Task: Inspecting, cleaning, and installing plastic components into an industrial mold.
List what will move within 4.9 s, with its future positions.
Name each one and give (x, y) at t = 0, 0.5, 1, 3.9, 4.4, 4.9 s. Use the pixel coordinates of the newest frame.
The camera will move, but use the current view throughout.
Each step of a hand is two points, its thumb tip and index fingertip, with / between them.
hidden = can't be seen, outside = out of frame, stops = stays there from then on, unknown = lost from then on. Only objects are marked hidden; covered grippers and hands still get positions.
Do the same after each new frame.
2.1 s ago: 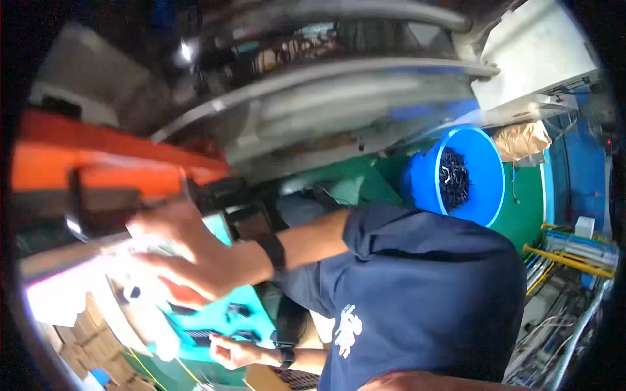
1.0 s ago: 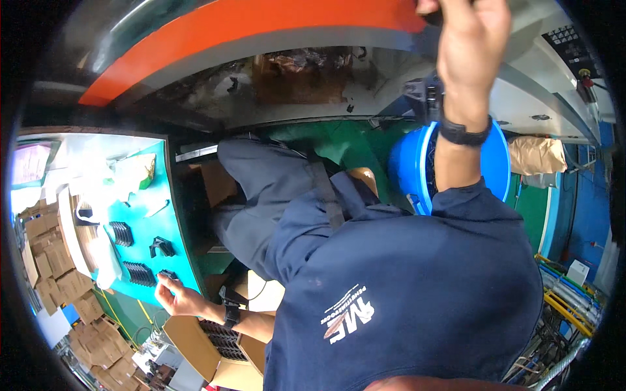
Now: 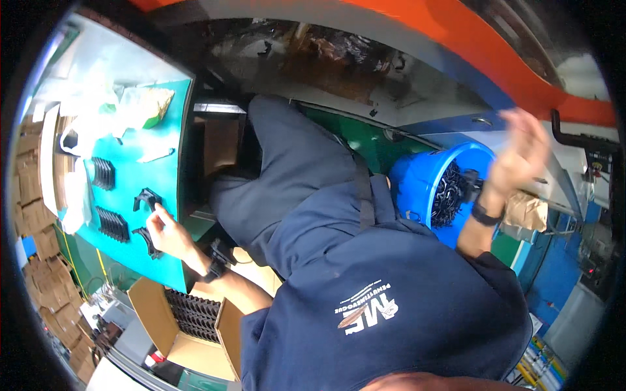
left hand: (159, 205)/(163, 212) (163, 207)/(164, 212) (171, 211)/(173, 215) unknown
right hand: (508, 118)/(514, 112) (374, 134)/(379, 130) (368, 127)/(373, 125) (396, 110)/(397, 110) (347, 86)/(348, 88) (310, 62)/(307, 63)

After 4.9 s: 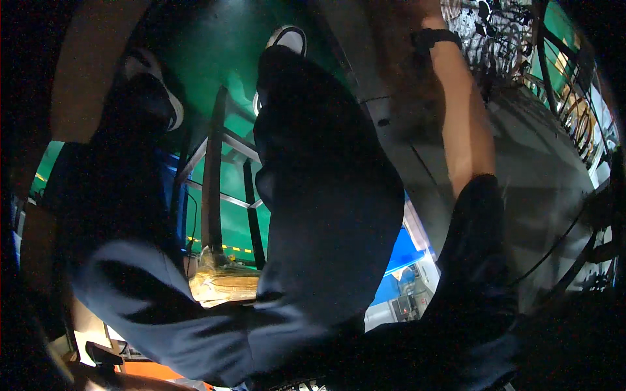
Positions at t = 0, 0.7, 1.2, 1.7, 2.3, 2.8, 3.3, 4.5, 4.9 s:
left hand: (119, 9)/(96, 37) outside/(100, 15) unknown

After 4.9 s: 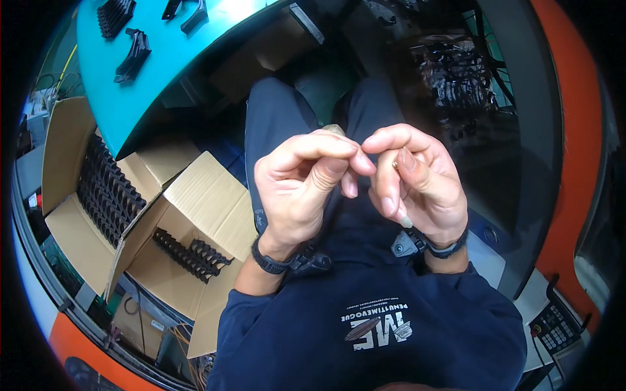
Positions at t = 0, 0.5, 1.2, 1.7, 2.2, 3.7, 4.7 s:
small brass insert: (326, 160) (328, 178) (336, 166) hidden hidden hidden hidden
small brass insert: (395, 164) (388, 163) hidden hidden hidden hidden (293, 27)
left hand: (339, 167)/(353, 149) (333, 191)/(339, 166) (339, 160)/(336, 155) (334, 151)/(334, 145) (326, 149)/(334, 135) (265, 35)/(270, 28) (239, 36)/(240, 25)
right hand: (414, 152)/(368, 141) (408, 151)/(365, 138) (396, 115)/(384, 161) (395, 112)/(384, 164) (400, 129)/(378, 160) (303, 3)/(301, 12) (306, 6)/(272, 12)

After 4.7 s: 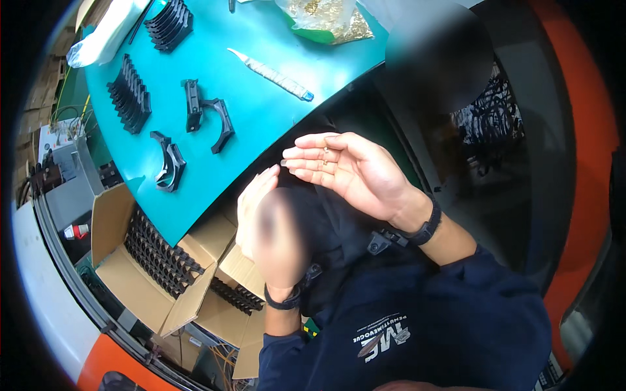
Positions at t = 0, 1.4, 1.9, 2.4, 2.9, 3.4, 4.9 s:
curved black plastic clamp: (224, 123) (224, 123) (224, 125) (219, 115) (323, 221) (344, 337) (360, 343)
trimming knife with taped handle: (272, 75) (272, 75) (272, 75) (277, 83) (360, 204) (423, 300) (430, 333)
left hand: (278, 196)/(275, 175) (249, 190)/(258, 182) (231, 142)/(219, 134) (225, 128)/(211, 120) (307, 258)/(303, 259) (352, 346)/(284, 322) (336, 359)/(291, 336)
right hand: (335, 132)/(302, 143) (299, 238)/(305, 236) (278, 94)/(272, 72) (296, 92)/(299, 78) (323, 233)/(312, 199) (397, 305)/(355, 291) (386, 337)/(386, 321)

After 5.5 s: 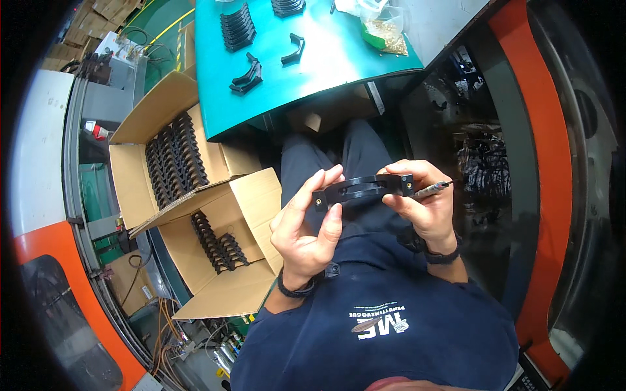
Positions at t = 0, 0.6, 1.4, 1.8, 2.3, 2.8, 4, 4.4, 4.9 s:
curved black plastic clamp: (362, 189) (360, 199) (352, 203) (344, 206) (354, 204) (359, 202) (347, 202) (341, 207) (353, 207)
trimming knife with taped handle: (432, 190) (398, 182) (389, 198) (388, 205) (387, 202) (390, 201) (382, 193) stops
left hand: (340, 208)/(318, 170) (332, 190)/(328, 165) (349, 192)/(331, 161) (311, 176)/(331, 171) (309, 176)/(334, 171) (305, 172)/(307, 164) (330, 176)/(337, 178) (318, 170)/(339, 182) (295, 177)/(342, 184)
right hand: (385, 201)/(387, 169) (383, 185)/(349, 189) (353, 216)/(352, 204) (349, 221)/(348, 207) (356, 218)/(353, 210) (358, 214)/(356, 209) (350, 208)/(341, 202) (346, 214)/(340, 206) (357, 218)/(348, 215)

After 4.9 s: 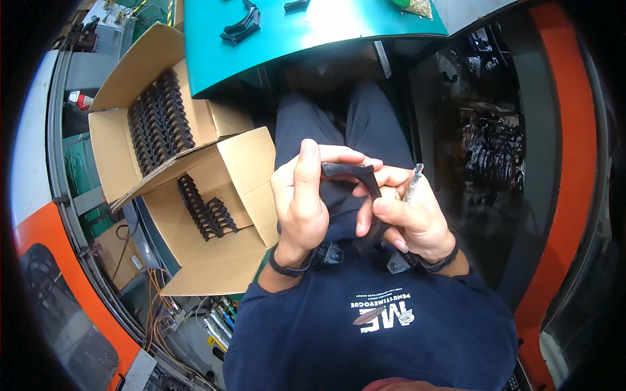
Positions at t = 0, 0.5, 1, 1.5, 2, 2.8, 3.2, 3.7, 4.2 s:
curved black plastic clamp: (370, 186) (364, 188) (362, 188) (363, 187) (373, 239) (347, 238) stops
trimming knife with taped handle: (414, 182) (415, 195) (414, 200) (413, 199) (432, 189) (422, 168) (421, 166) stops
left hand: (298, 143)/(356, 156) (316, 177)/(342, 143) (318, 178)/(340, 140) (322, 175)/(343, 139) (353, 205)/(368, 167) (343, 207)/(368, 175) (343, 204)/(367, 173) stops
right hand: (374, 200)/(360, 194) (364, 216)/(356, 194) (359, 219)/(353, 189) (361, 215)/(354, 188) (394, 204)/(383, 186) (371, 198)/(356, 170) (369, 193)/(356, 170) stops

